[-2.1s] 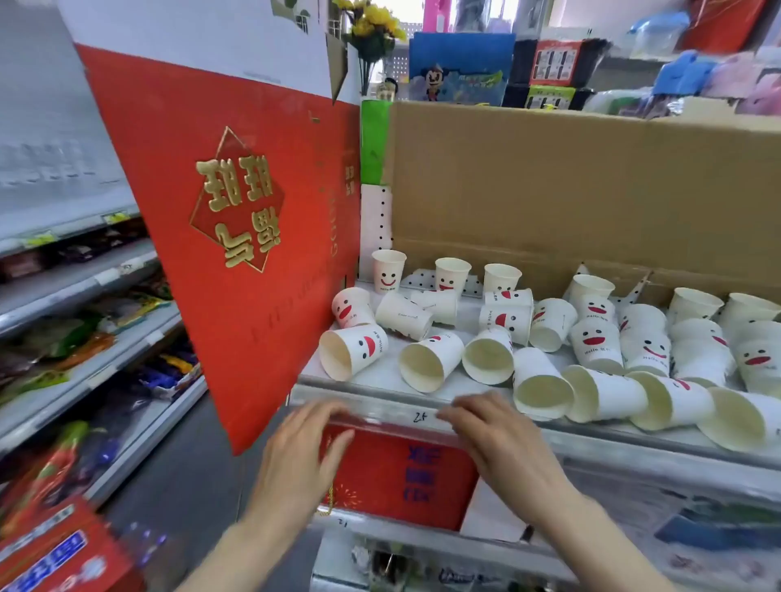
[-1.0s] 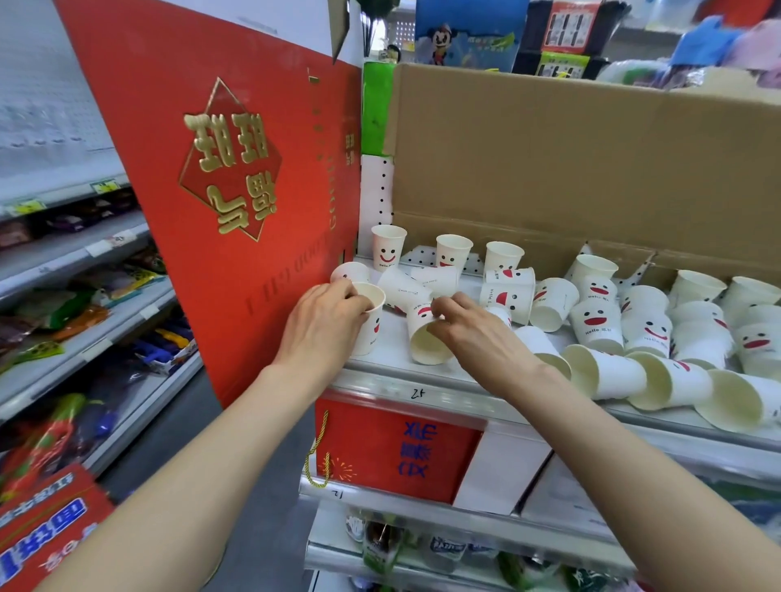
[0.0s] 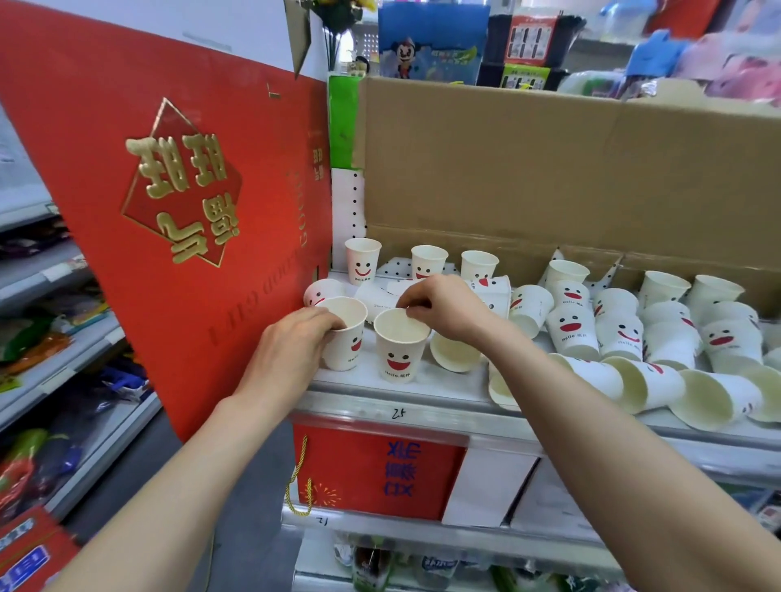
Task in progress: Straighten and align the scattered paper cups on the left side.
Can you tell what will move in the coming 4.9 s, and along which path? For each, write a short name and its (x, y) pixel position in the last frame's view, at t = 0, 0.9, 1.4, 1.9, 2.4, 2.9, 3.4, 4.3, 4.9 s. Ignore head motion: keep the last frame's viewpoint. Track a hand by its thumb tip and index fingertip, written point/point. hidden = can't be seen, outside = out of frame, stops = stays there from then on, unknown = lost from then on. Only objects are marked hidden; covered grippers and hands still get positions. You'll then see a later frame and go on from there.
white smiley paper cup: (455, 350) hidden hidden (510, 354) (482, 363) (487, 354) (477, 352) (467, 350) (467, 350)
white smiley paper cup: (503, 385) (503, 385) (503, 385) (625, 386) (586, 362) (557, 358) (540, 357) (518, 348) (518, 348)
white smiley paper cup: (589, 378) (589, 378) (589, 378) (589, 378) (589, 378) (589, 378) (589, 378) (582, 358) (558, 370)
white smiley paper cup: (644, 385) (644, 385) (644, 385) (644, 385) (644, 385) (644, 385) (644, 385) (726, 393) (690, 376)
left hand: (327, 341)/(341, 328) (342, 332)/(345, 318) (474, 386)/(489, 356) (480, 332)/(492, 319) (458, 325)/(461, 312) (485, 365)/(485, 354) (487, 360)/(490, 336) (680, 397)/(656, 339) (685, 363)/(601, 328)
right hand: (416, 308)/(399, 308) (402, 337)/(394, 323) (573, 350)/(548, 342) (578, 391)/(566, 377) (589, 347)/(574, 353) (547, 362)/(543, 355) (560, 357)/(547, 344) (728, 414)/(700, 362) (697, 387)/(689, 361)

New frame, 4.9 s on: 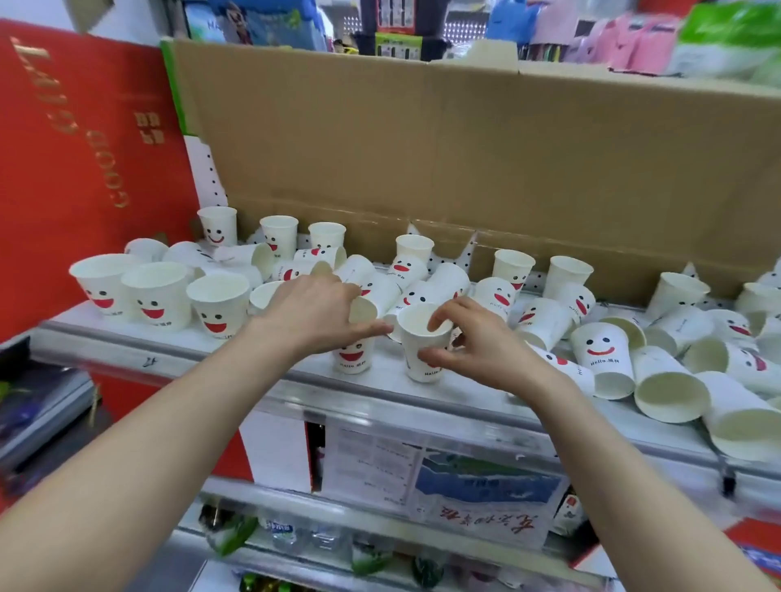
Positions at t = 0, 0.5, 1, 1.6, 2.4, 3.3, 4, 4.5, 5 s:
white smiley paper cup: (565, 372) (565, 372) (565, 372) (565, 372) (536, 359) (495, 350) stops
white smiley paper cup: (603, 358) (603, 358) (603, 358) (603, 358) (601, 352) (558, 360) (553, 353) stops
white smiley paper cup: (668, 385) (668, 385) (668, 385) (668, 385) (668, 385) (668, 385) (668, 385) (627, 373) (636, 380)
white smiley paper cup: (738, 415) (738, 415) (738, 415) (738, 415) (738, 415) (738, 415) (738, 415) (749, 413) (716, 387)
left hand: (395, 324)/(360, 292) (365, 339)/(375, 291) (363, 339)/(371, 295) (533, 383)/(527, 343) (549, 362)/(542, 362) (516, 347)/(516, 341) (574, 358)/(604, 323) (617, 357)/(637, 347) (631, 332)/(635, 325)
right hand: (421, 352)/(430, 327) (412, 347)/(411, 292) (388, 348)/(417, 291) (608, 358)/(572, 323) (614, 336)/(596, 318) (579, 363)/(573, 359) (714, 356)/(712, 332) outside/(742, 372) (738, 359)/(705, 347)

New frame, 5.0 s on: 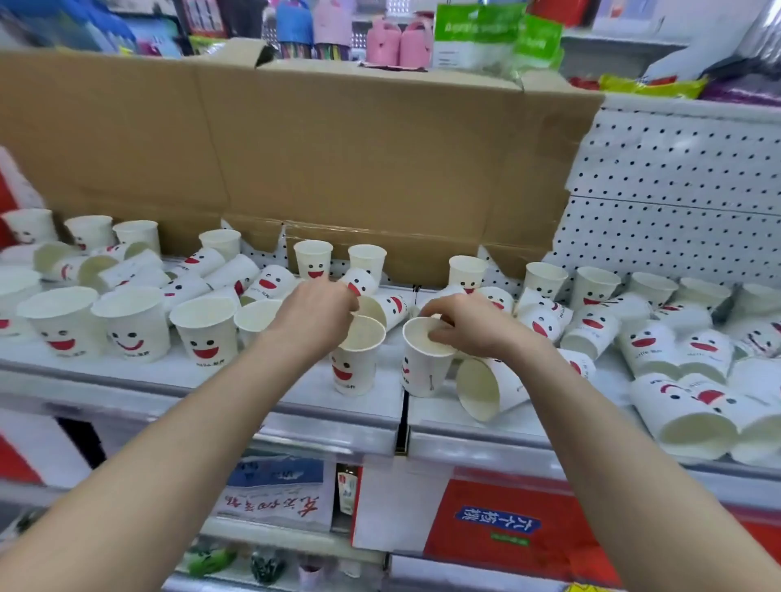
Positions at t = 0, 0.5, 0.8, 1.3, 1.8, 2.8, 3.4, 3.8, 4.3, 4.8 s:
white smiley paper cup: (355, 353) (357, 356) (338, 346) stops
white smiley paper cup: (427, 355) (420, 356) (395, 359) stops
white smiley paper cup: (493, 386) (493, 386) (493, 386) (493, 386) (509, 381) (513, 387) (505, 375) (493, 371) (485, 371) (485, 371)
white smiley paper cup: (574, 365) (574, 365) (574, 365) (558, 365) (543, 365) (561, 373) (556, 372) (549, 373) (550, 366) (550, 366)
left hand: (341, 307)/(359, 300) (347, 370)/(354, 335) (333, 348)/(337, 337) (372, 351)/(382, 315) (523, 404)/(495, 338) (507, 395)/(558, 349) (530, 379)/(519, 317) (506, 371)/(524, 329) (675, 427)/(689, 372) (664, 375)/(667, 363)
right hand: (436, 327)/(420, 318) (414, 350)/(428, 347) (412, 355)/(406, 348) (520, 332)/(478, 301) (556, 395)/(534, 335) (566, 376)/(568, 324) (554, 380)/(559, 322) (542, 374)/(551, 328) (729, 381)/(694, 357) (748, 386)/(725, 382)

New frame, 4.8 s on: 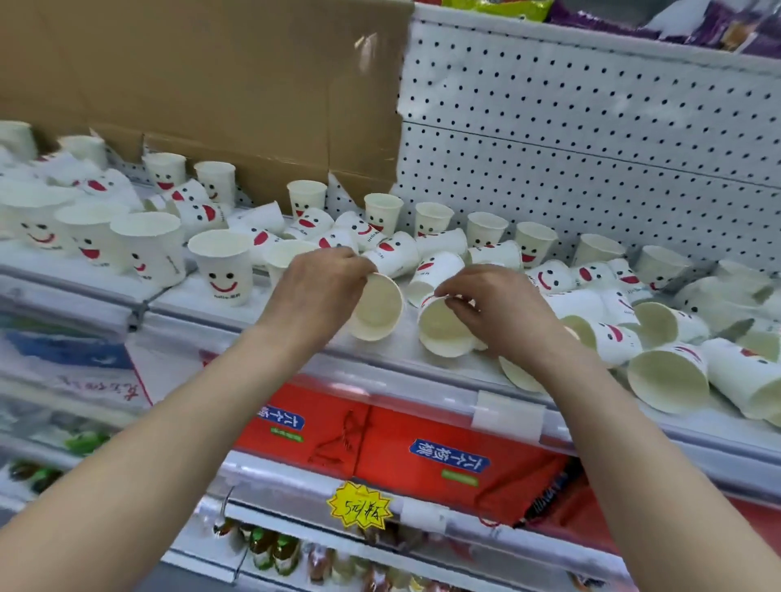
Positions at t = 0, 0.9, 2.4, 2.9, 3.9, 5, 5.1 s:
white smiley paper cup: (375, 305) (368, 306) (359, 301) stops
white smiley paper cup: (447, 325) (426, 307) stops
white smiley paper cup: hidden hidden (541, 326) (558, 321) (530, 333) (518, 336) (518, 336)
white smiley paper cup: (604, 342) (604, 342) (589, 315) (608, 329) (600, 339) stops
white smiley paper cup: (670, 376) (670, 376) (670, 376) (670, 376) (670, 376) (708, 390) (711, 390)
white smiley paper cup: (744, 376) (744, 376) (744, 376) (744, 376) hidden (766, 382) (766, 377)
left hand: (358, 276)/(371, 268) (391, 304)/(385, 252) (563, 363)/(540, 297) (593, 349)/(566, 289) (536, 345)/(538, 337) (688, 386)/(705, 360) (691, 366)/(703, 354)
right hand: (451, 299)/(437, 294) (404, 305)/(415, 258) (600, 339)/(587, 283) (628, 329)/(626, 317) (646, 335)/(636, 338) outside/(771, 360) outside/(765, 353)

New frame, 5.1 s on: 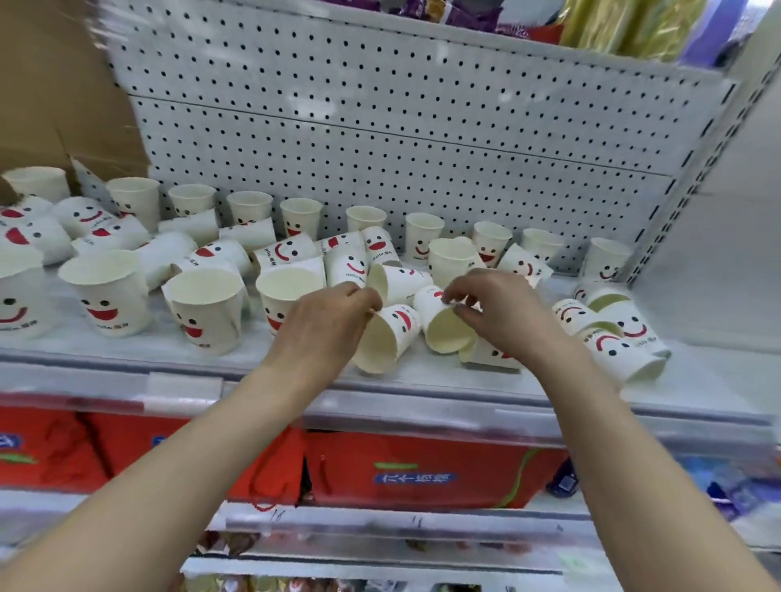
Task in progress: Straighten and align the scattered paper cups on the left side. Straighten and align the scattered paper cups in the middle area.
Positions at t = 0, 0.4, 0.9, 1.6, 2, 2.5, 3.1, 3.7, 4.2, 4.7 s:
white smiley paper cup: (387, 338) (383, 323) (377, 329) stops
white smiley paper cup: (443, 320) (447, 298) stops
white smiley paper cup: (492, 352) (492, 352) (492, 352) (521, 343) (527, 327) (542, 325) (504, 332) stops
white smiley paper cup: hidden hidden hidden (607, 356) (606, 350) (628, 326) (545, 339) (548, 345) stops
white smiley paper cup: hidden hidden hidden hidden hidden hidden hidden (670, 347) (655, 337) (723, 351)
white smiley paper cup: hidden hidden hidden hidden hidden hidden (626, 301) (626, 301) (626, 301) (600, 303)
left hand: (363, 318)/(375, 304) (352, 278)/(367, 266) (358, 274)/(366, 265) (518, 338)/(512, 315) (530, 337)/(540, 306) (542, 344)/(551, 331) (505, 355)/(514, 342) (550, 343)/(533, 315) (641, 334)/(621, 287) (605, 286)/(612, 271)
right hand: (458, 303)/(444, 298) (464, 260)/(443, 260) (477, 262)/(454, 263) (594, 355)/(603, 319) (618, 377)/(634, 309) (664, 338)/(674, 286) (562, 341)/(542, 299) (623, 293)/(608, 258) (635, 343)/(634, 296) (707, 350)/(718, 316)

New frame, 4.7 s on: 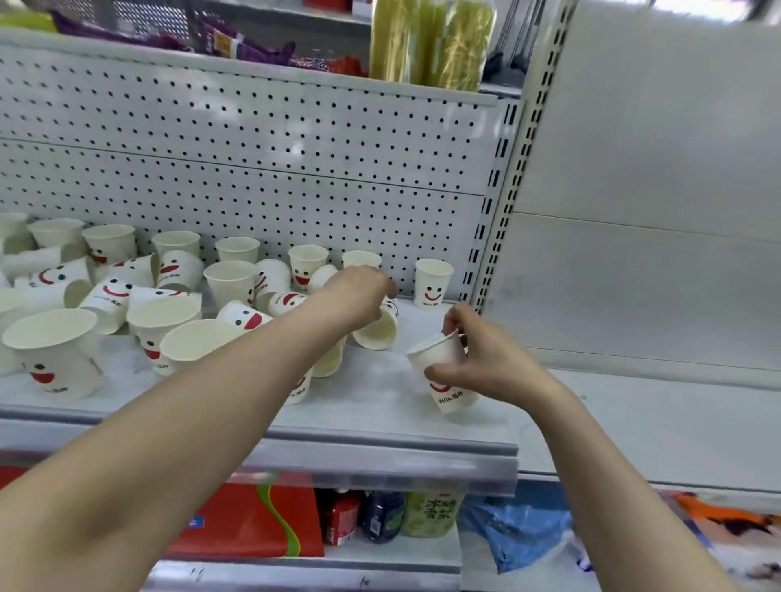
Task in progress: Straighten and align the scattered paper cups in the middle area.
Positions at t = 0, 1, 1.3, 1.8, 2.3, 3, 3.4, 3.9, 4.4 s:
white smiley paper cup: (377, 323) (413, 330) stops
white smiley paper cup: (333, 287) (333, 287) (333, 287) (347, 295) (376, 287) (414, 282) (410, 276) stops
white smiley paper cup: (290, 304) (290, 304) (290, 304) (295, 308) (296, 297) (336, 287) (335, 279) stops
white smiley paper cup: (361, 261) (361, 261) (361, 261) (361, 261) (361, 261) (361, 261) (379, 274) (377, 270) (372, 266)
white smiley paper cup: (432, 282) (432, 282) (432, 282) (432, 282) (432, 282) (432, 282) (425, 268) stops
left hand: (373, 305)/(391, 290) (325, 268)/(336, 254) (300, 263)/(316, 249) (290, 290)/(325, 287) (301, 286)/(305, 287) (349, 271)/(343, 268) (384, 268)/(375, 266) (361, 266)/(360, 269) (357, 255)/(368, 249)
right hand: (431, 370)/(447, 334) (414, 277)/(402, 273) (358, 259)/(343, 250) (323, 275)/(324, 273) (383, 265)/(386, 266) (431, 269)/(427, 270) (436, 277)/(433, 273) (431, 274)/(426, 274) (433, 254)/(414, 255)

